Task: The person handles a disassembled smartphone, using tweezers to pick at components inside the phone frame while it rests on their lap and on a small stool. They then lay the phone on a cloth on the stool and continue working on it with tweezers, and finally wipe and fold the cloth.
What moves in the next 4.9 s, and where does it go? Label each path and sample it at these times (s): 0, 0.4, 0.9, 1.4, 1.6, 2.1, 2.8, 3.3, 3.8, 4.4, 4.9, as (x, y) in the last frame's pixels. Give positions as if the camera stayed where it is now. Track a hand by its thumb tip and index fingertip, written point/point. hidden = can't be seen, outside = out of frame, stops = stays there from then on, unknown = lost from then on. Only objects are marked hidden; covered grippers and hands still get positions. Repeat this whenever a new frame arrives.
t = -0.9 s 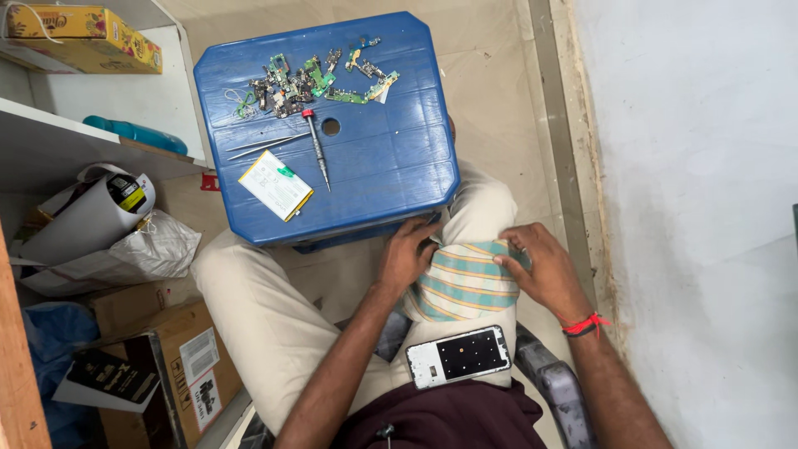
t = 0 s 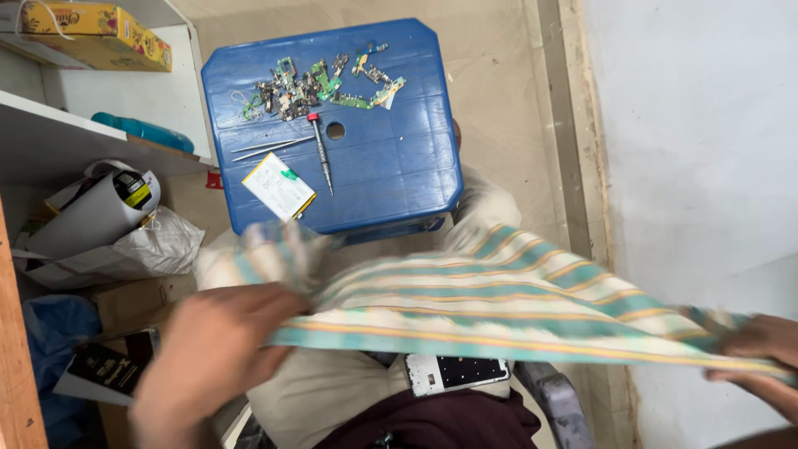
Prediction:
green and white striped cloth: (486, 306) (426, 244) (443, 238) (475, 253) (483, 250) (471, 242) (470, 241) stops
left hand: (290, 344)/(303, 304) (222, 271)/(211, 257) (258, 223)/(244, 219) (455, 293)/(450, 281) (473, 296)/(476, 284) (468, 285)/(467, 272) (477, 289)/(479, 278) (479, 295)/(480, 289) (475, 292)/(475, 286) (468, 290)/(478, 283) (463, 292)/(477, 281)
right hand: (661, 354)/(658, 338) (652, 265)/(646, 254) (634, 246)/(636, 252) (555, 309)/(563, 265) (526, 318)/(510, 286) (531, 295)/(517, 276) (479, 288)/(493, 272) (478, 303)/(488, 268) (498, 279)/(495, 278) (472, 288)/(479, 279) (468, 285)/(472, 270)

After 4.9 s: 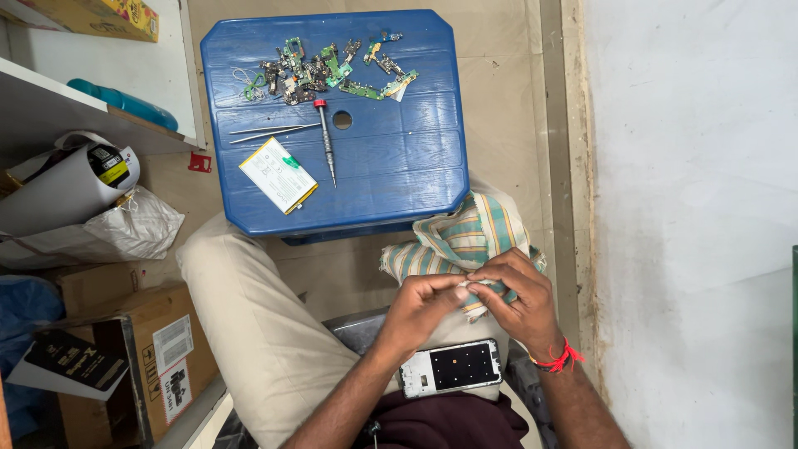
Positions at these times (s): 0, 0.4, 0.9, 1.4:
green and white striped cloth: (466, 244) (464, 254) (458, 283) (462, 287)
left hand: (461, 294)/(475, 283) (464, 318)/(471, 311) (491, 363)/(499, 352) (513, 400)/(524, 394)
right hand: (468, 287)/(474, 273) (482, 329)/(481, 291) (463, 232)/(476, 210) (478, 211)/(475, 199)

